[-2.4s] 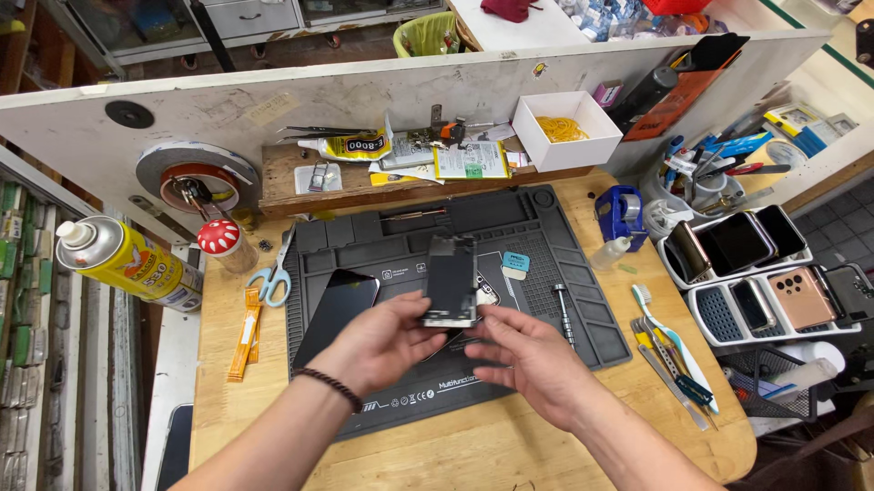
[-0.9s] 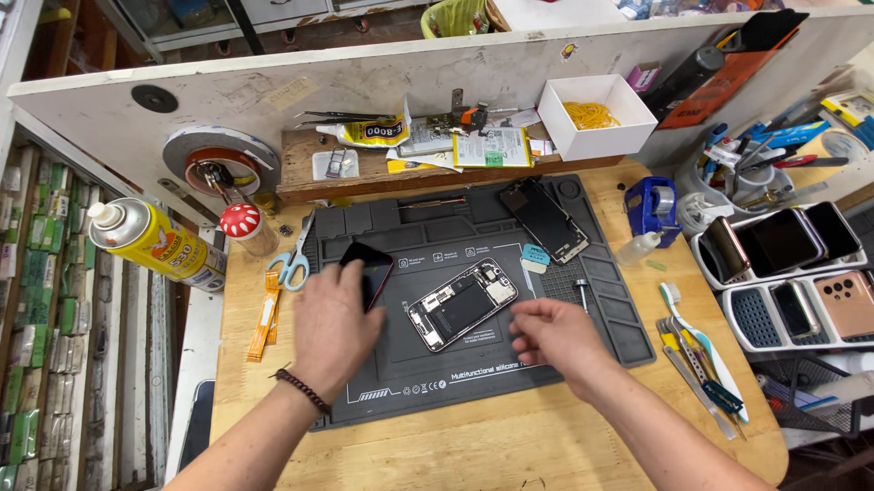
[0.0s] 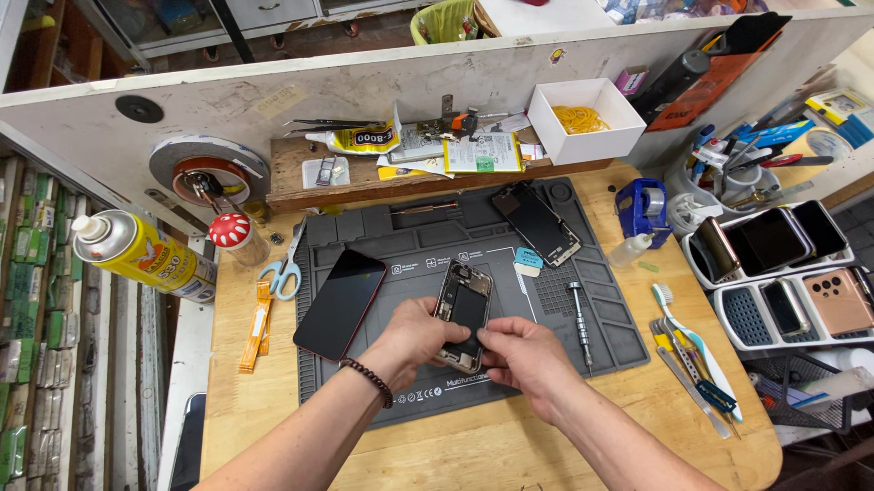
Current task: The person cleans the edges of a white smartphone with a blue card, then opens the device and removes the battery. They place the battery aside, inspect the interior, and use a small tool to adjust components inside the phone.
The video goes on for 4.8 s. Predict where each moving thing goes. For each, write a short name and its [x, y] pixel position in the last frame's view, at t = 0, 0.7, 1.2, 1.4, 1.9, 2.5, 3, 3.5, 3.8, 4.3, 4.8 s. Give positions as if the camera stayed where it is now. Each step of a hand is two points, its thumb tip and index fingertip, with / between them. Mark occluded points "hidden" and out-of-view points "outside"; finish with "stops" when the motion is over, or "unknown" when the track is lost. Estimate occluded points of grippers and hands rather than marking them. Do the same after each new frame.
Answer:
opened pale pink iPhone body: [462, 315] [505, 283] [505, 278] [500, 277] [492, 275] [491, 279] [482, 301] [480, 300] [479, 296] [478, 286] [498, 308]
black phone battery: [467, 312] [515, 284] [516, 281] [512, 279] [503, 275] [501, 279] [491, 301] [487, 299] [487, 296] [485, 286] [504, 307]
left hand: [468, 329]/[466, 321] [502, 313]/[507, 291] [473, 294]/[500, 291] [483, 306]/[502, 288] [468, 290]/[495, 282] [488, 315]/[496, 291] [491, 324]/[491, 311] [486, 334]/[485, 312] [482, 331]/[484, 306] [435, 266]/[479, 285] [497, 325]/[500, 310]
right hand: [484, 332]/[483, 331] [526, 248]/[506, 257] [524, 243]/[503, 256] [522, 241]/[500, 250] [519, 259]/[500, 260] [518, 270]/[498, 259] [504, 291]/[487, 287] [497, 307]/[482, 301] [494, 301]/[481, 296] [489, 317]/[478, 276] [667, 357]/[667, 352]

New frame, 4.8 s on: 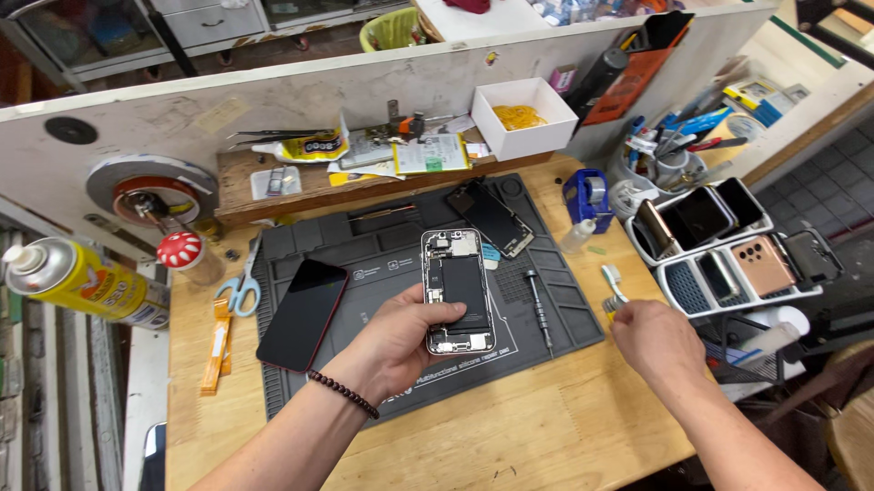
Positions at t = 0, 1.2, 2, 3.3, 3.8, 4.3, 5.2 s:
opened pale pink iPhone body: [457, 291] [405, 301] [405, 303] [400, 303] [418, 350] stops
black phone battery: [464, 291] [424, 302] [419, 306] [412, 304] [393, 318] [423, 255] [437, 246]
flat metal pry tool: hidden [473, 262] [461, 280] [457, 274] [457, 275] [468, 247] [502, 240]
left hand: [459, 306]/[461, 293] [417, 298]/[415, 313] [410, 304]/[408, 321] [415, 312]/[386, 322] [386, 306]/[388, 323] [395, 262]/[403, 267] [396, 248]/[412, 255]
right hand: [617, 323]/[617, 320] [462, 267]/[458, 267] [456, 283]/[445, 281] [451, 275]/[442, 283] [452, 273]/[443, 279] [457, 270]/[455, 267] [481, 260]/[485, 257]

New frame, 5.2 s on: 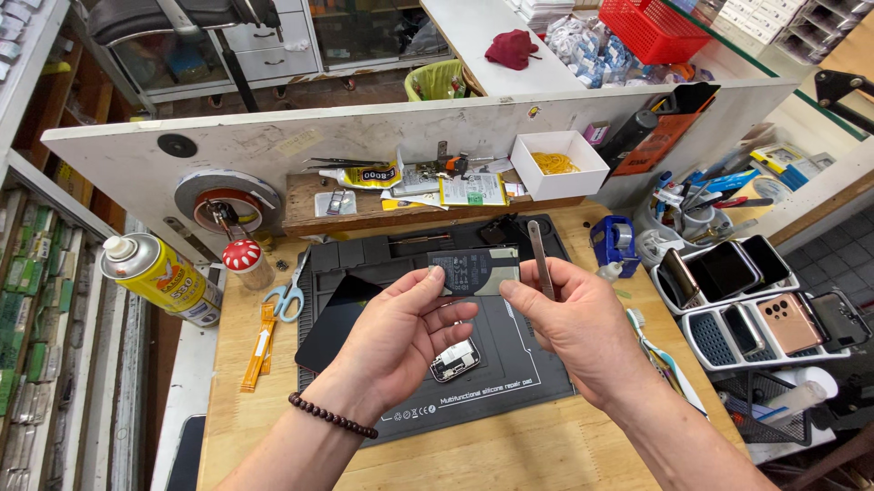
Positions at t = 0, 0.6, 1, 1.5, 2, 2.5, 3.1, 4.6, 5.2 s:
black phone battery: [472, 271] [477, 286] [489, 271] [494, 281] [486, 312] [484, 318] [495, 326] [484, 322] [485, 301]
flat metal pry tool: [541, 262] [537, 256] [556, 244] [558, 251] [535, 259] [526, 262] [526, 262] [513, 278] [496, 284]
left hand: [436, 270]/[449, 278] [449, 279]/[467, 279] [463, 277]/[473, 265] [411, 255]/[482, 274] [456, 279]/[478, 285] [478, 285]/[484, 286] [475, 285]/[486, 291] [475, 298]/[482, 289] [480, 304]/[483, 293]
right hand: [512, 287]/[516, 286] [516, 277]/[511, 259] [539, 257]/[528, 263] [548, 266]/[538, 267] [521, 287]/[518, 287] [504, 292]/[506, 290] [510, 286]/[508, 291] [505, 300]/[502, 296] [497, 305]/[498, 299]

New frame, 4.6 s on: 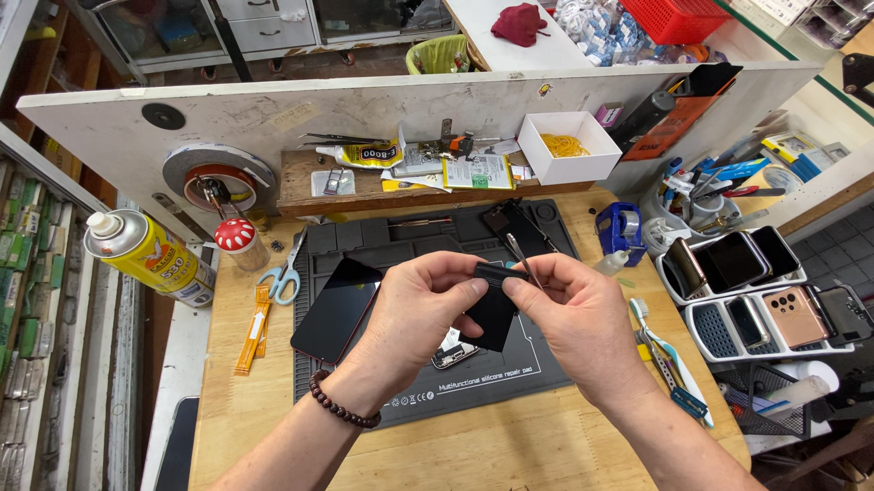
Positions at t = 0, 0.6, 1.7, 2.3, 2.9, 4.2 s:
opened pale pink iPhone body: [452, 346] [452, 346] [452, 346] [452, 346] [438, 304] [451, 269]
black phone battery: [492, 307] [494, 285] [590, 313] stops
flat metal pry tool: [523, 262] [505, 268] hidden [482, 311] [503, 313] hidden
left hand: [483, 282]/[490, 273] [487, 288]/[491, 277] [397, 318]/[401, 319] [400, 327]/[410, 333] [415, 329]/[425, 327] [433, 286]/[457, 282]
right hand: [513, 284]/[510, 280] [505, 290]/[506, 283] [604, 322]/[615, 316] [475, 321]/[467, 315] [501, 331]/[508, 317] [518, 271]/[494, 263]

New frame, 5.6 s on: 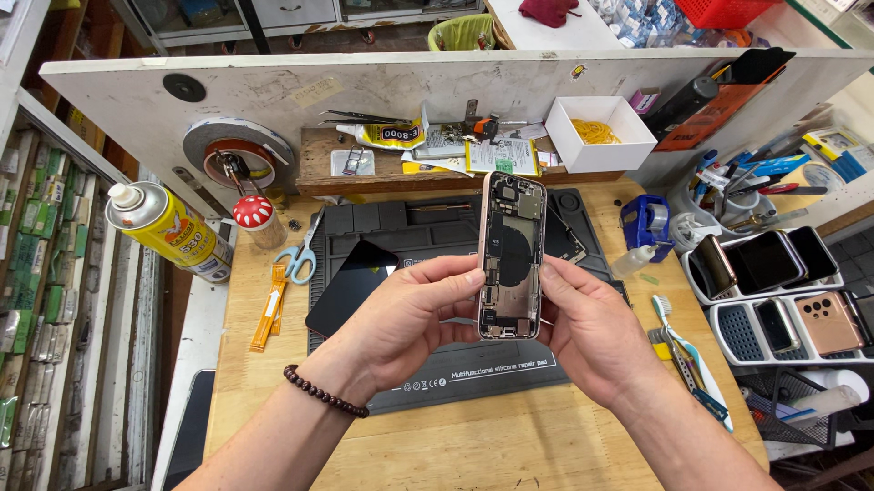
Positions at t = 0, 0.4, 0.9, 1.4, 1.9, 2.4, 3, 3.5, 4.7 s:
opened pale pink iPhone body: [512, 256] [507, 256] [509, 254] [508, 260] [543, 266] [569, 270] [565, 284] [539, 294] [504, 260]
left hand: [474, 273]/[494, 266] [465, 270]/[490, 266] [466, 272]/[491, 266] [503, 280]/[507, 254] [502, 280]/[517, 265] [478, 257]/[500, 254] [477, 239]/[494, 213] [501, 246]/[480, 236] [462, 237]/[490, 219]
right hand: [547, 271]/[522, 259] [551, 265]/[524, 252] [554, 265]/[527, 252] [530, 263]/[493, 274] [573, 256]/[510, 272] [615, 254]/[515, 272] [610, 264]/[509, 285] [577, 269]/[484, 299] [544, 265]/[532, 232]

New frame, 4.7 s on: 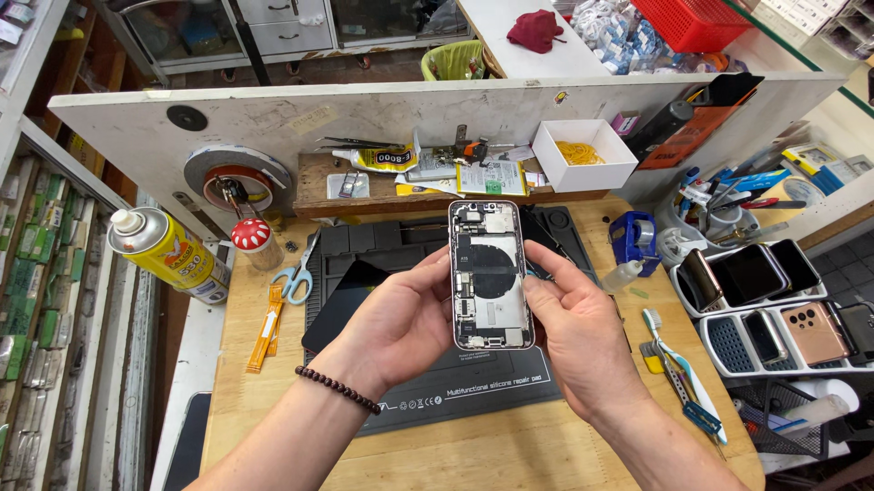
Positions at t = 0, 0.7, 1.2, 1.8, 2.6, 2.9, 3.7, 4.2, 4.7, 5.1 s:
opened pale pink iPhone body: [490, 274] [485, 296] [471, 324] [450, 327] [459, 326] [467, 326] [463, 325] [456, 324] stops
left hand: [449, 254]/[476, 235] [452, 274]/[475, 271] [452, 303]/[460, 291] [421, 298]/[425, 285] [447, 375]/[421, 316] [447, 374]/[432, 310] [443, 372]/[429, 306] [437, 371]/[421, 304] stops
right hand: [530, 278]/[517, 247] [515, 302]/[508, 274] [498, 331]/[490, 329] [504, 350]/[499, 350] [512, 345]/[509, 346] [595, 343]/[601, 348] [688, 371]/[692, 369] [635, 366]/[651, 362] [629, 341]/[638, 341] [630, 311]/[634, 308]

